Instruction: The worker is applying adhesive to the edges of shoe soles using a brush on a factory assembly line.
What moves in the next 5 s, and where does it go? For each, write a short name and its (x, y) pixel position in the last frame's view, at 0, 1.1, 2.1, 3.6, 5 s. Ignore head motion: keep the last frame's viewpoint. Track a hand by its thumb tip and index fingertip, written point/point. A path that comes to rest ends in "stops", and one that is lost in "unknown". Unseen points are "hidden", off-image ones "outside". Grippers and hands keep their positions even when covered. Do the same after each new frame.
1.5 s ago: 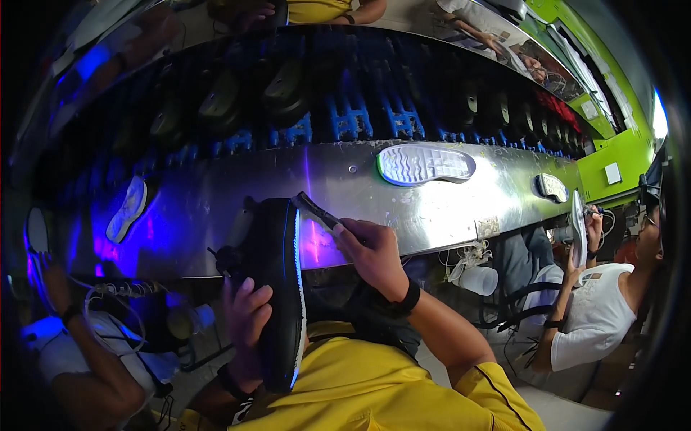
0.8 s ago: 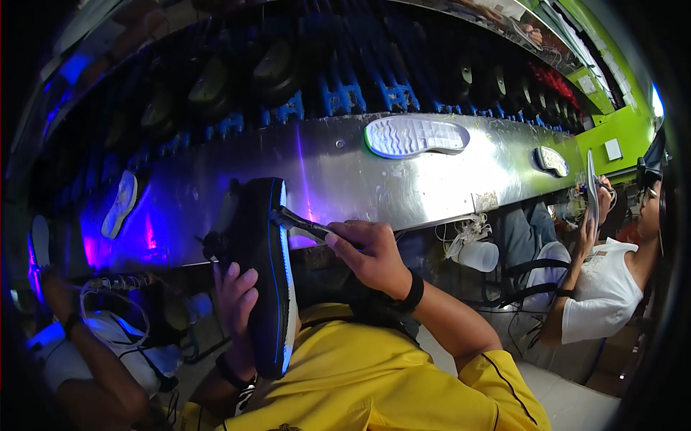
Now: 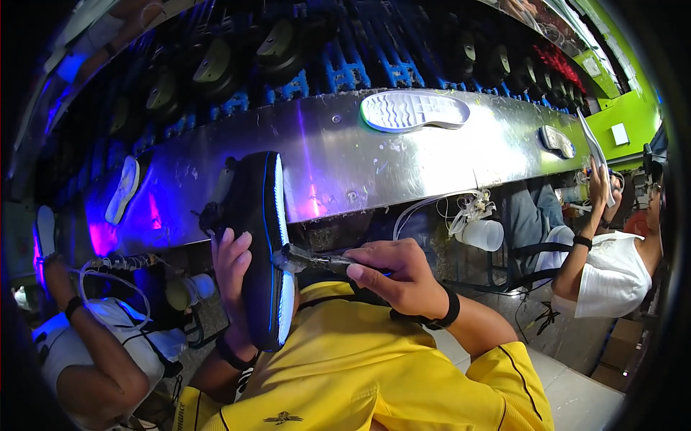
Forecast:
adhesive brush: (318, 261) (377, 261) (358, 127) (335, 144) (342, 235)
black shoe upper on a last: (259, 250) (291, 208) (282, 127) (245, 170) (258, 227)
left hand: (289, 272)/(245, 252) (334, 230)/(279, 165) (303, 175)/(269, 86) (239, 189)/(204, 123) (227, 247)/(217, 150)
right hand: (348, 273)/(345, 259) (406, 285)/(401, 259) (403, 155)/(396, 126) (355, 167)/(343, 159) (390, 246)/(382, 228)

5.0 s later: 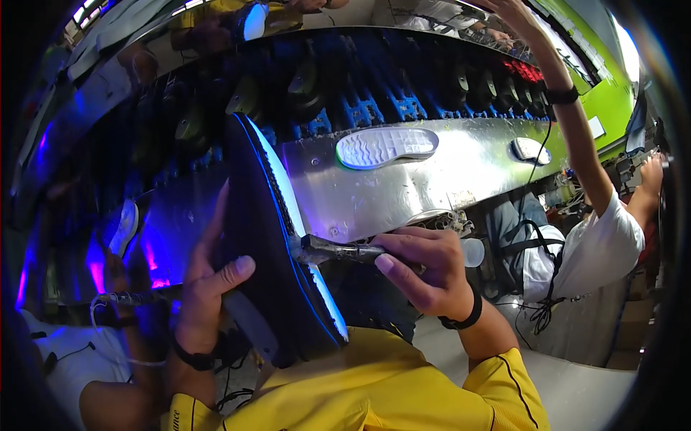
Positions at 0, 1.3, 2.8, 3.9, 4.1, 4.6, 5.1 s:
adhesive brush: (343, 251) (391, 253) (352, 205) (376, 200) (369, 177) (360, 211) (445, 197)
black shoe upper on a last: (275, 248) (281, 246) (255, 249) (282, 250) (283, 256) (320, 204) (370, 95)
black shoe upper on a last: (244, 99) (244, 99) (244, 99) (244, 99) (244, 99) (244, 99) (256, 110)
left hand: (254, 262)/(237, 185) (236, 213)/(255, 200) (257, 265)/(282, 277) (240, 221)/(275, 216) (238, 222)/(275, 215) (270, 194)/(318, 196) (383, 83)/(376, 64)
right hand: (381, 258)/(374, 244) (442, 256)/(432, 225) (398, 212)/(387, 177) (413, 206)/(420, 186) (395, 189)/(394, 180) (385, 224)/(389, 212) (446, 216)/(445, 207)

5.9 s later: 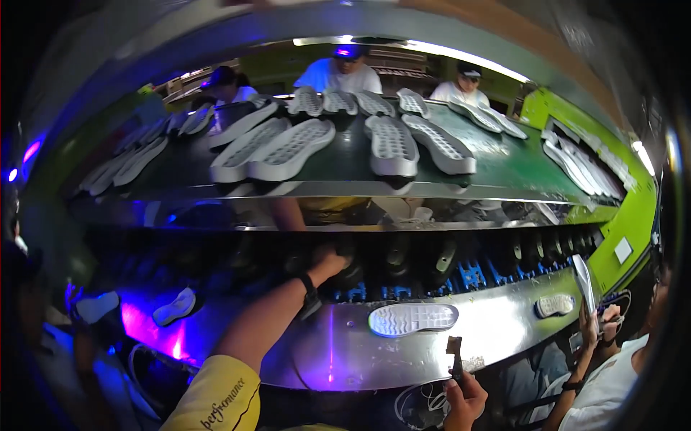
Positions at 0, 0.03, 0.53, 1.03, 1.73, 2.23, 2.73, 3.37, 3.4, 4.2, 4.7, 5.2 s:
adhesive brush: (457, 361) (456, 361) (421, 358) (406, 350) (370, 364) (317, 353) (305, 361) (292, 386) (291, 387) (292, 415) (302, 425) (355, 402)
black shoe upper on a last: (345, 269) (345, 270) (263, 345) (252, 357) (258, 347) (256, 386) (257, 389) (252, 389) (252, 389) (258, 391) (265, 384) (299, 374)
left hand: (351, 259)/(342, 244) (350, 259)/(341, 247) (264, 338)/(259, 326) (326, 372)/(320, 329) (285, 368)/(262, 309) (275, 411)/(247, 387) (272, 418)/(247, 394) (268, 412)/(242, 393) (268, 413)/(242, 393) (281, 412)/(251, 383) (286, 399)/(262, 363) (310, 383)/(299, 342)
right hand: (451, 383)/(455, 366) (448, 385)/(453, 368) (420, 384)/(415, 387) (401, 380)/(403, 362) (373, 380)/(380, 371) (328, 367)/(329, 373) (313, 371)/(316, 368) (306, 397)/(306, 391) (306, 398)/(305, 392) (309, 428)/(310, 419) outside/(319, 426) (373, 420)/(374, 406)

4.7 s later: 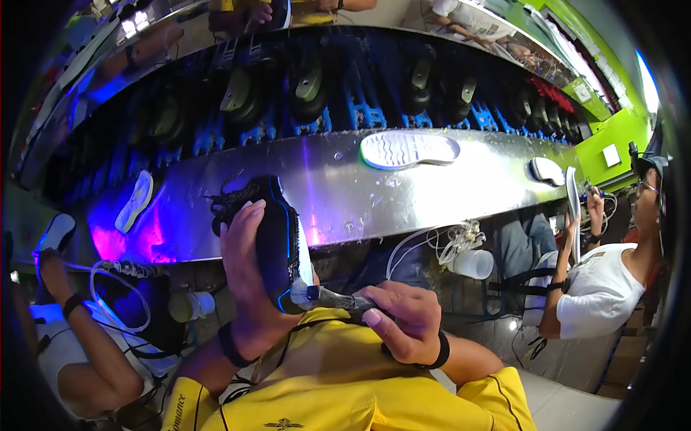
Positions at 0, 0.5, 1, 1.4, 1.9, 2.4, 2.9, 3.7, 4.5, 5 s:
adhesive brush: (337, 300) (409, 243) (376, 190) (321, 153) (299, 174) (323, 193) (317, 173) (346, 230) (367, 292) (388, 288)
black shoe upper on a last: (275, 242) (331, 208) (307, 173) (267, 137) (240, 120) (231, 139) (278, 235) (279, 249) (264, 243) (257, 239)
left hand: (303, 266)/(264, 211) (331, 231)/(316, 161) (313, 213)/(294, 128) (280, 186)/(264, 111) (261, 174)/(237, 101) (239, 186)/(216, 133) (252, 249)/(241, 179) (254, 274)/(240, 183) (230, 234)/(226, 165) (216, 198)/(228, 165)
right hand: (370, 313)/(359, 294) (436, 268)/(438, 245) (419, 215)/(416, 187) (346, 174)/(347, 152) (313, 188)/(313, 171) (337, 210)/(335, 199) (345, 197)/(336, 191) (387, 250)/(381, 232) (420, 298)/(404, 273) (439, 298)/(424, 269)

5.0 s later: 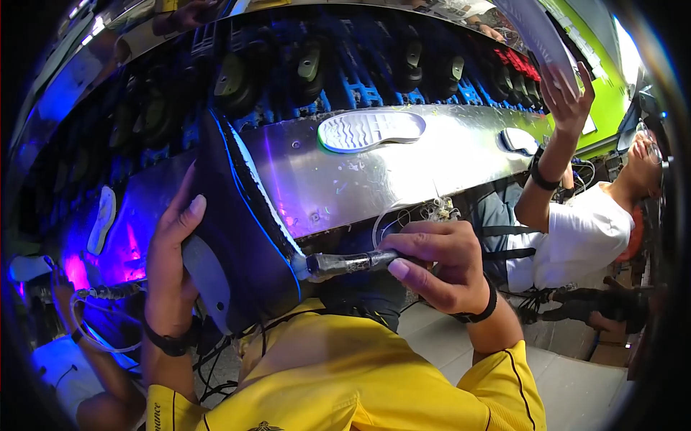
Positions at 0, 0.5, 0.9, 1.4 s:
adhesive brush: (351, 263) (353, 219) (331, 189) (299, 181)
black shoe upper on a last: (240, 226) (245, 230) (232, 227) (211, 230)
left hand: (200, 196)/(209, 163) (202, 192)/(232, 181) (203, 221)/(235, 209) (206, 240)/(237, 235)
right hand: (395, 271)/(383, 245) (414, 228)/(403, 197) (397, 190)/(384, 155) (357, 175)/(353, 145)

